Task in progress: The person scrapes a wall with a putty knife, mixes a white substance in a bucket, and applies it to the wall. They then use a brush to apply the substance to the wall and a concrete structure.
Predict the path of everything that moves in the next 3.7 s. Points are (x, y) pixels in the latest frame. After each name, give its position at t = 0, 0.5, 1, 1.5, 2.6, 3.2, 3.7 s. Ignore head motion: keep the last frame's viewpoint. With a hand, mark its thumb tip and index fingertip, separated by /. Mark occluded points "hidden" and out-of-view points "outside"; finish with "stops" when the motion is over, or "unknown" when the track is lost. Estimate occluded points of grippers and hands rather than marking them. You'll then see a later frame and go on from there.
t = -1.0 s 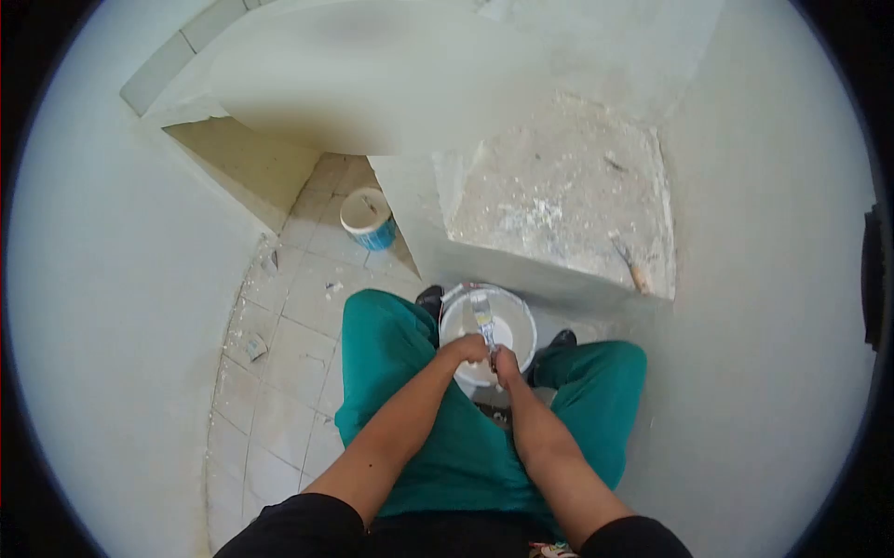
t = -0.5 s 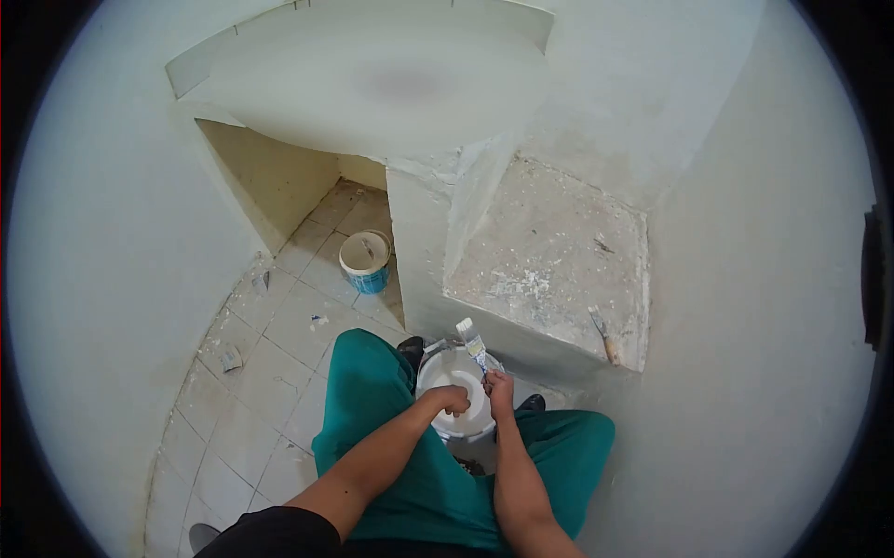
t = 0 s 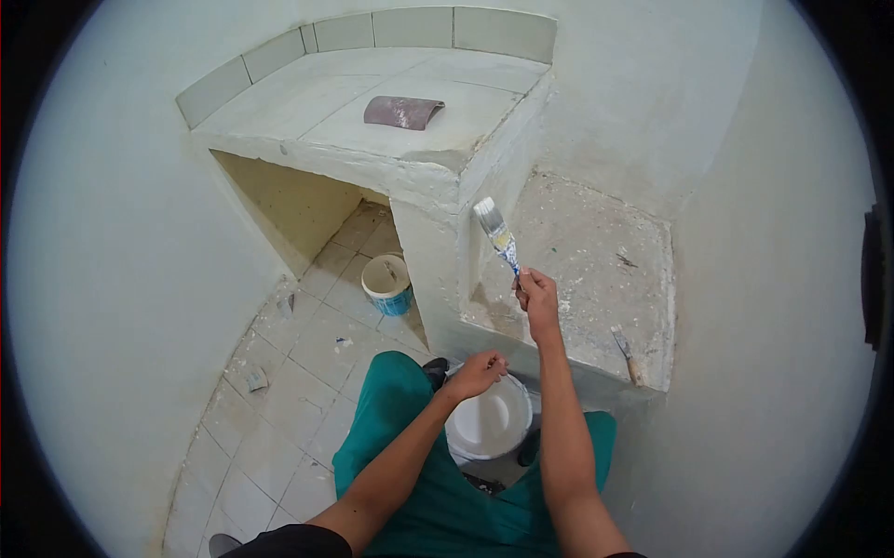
paintbrush with blue paint-spattered handle: (503, 243) (511, 262) (498, 243) (530, 203) (530, 202) (522, 230) (524, 252)
left hand: (502, 363)/(504, 367) (505, 350)/(509, 354) (547, 276)/(553, 280) (555, 272)/(560, 276) (567, 277)/(570, 278) (563, 287)/(566, 290) (556, 287)/(559, 291)
right hand: (523, 268)/(516, 289) (537, 272)/(542, 281) (530, 269)/(528, 283) (545, 236)/(551, 231) (551, 237)/(542, 241) (548, 247)/(544, 257) (551, 261)/(549, 266)

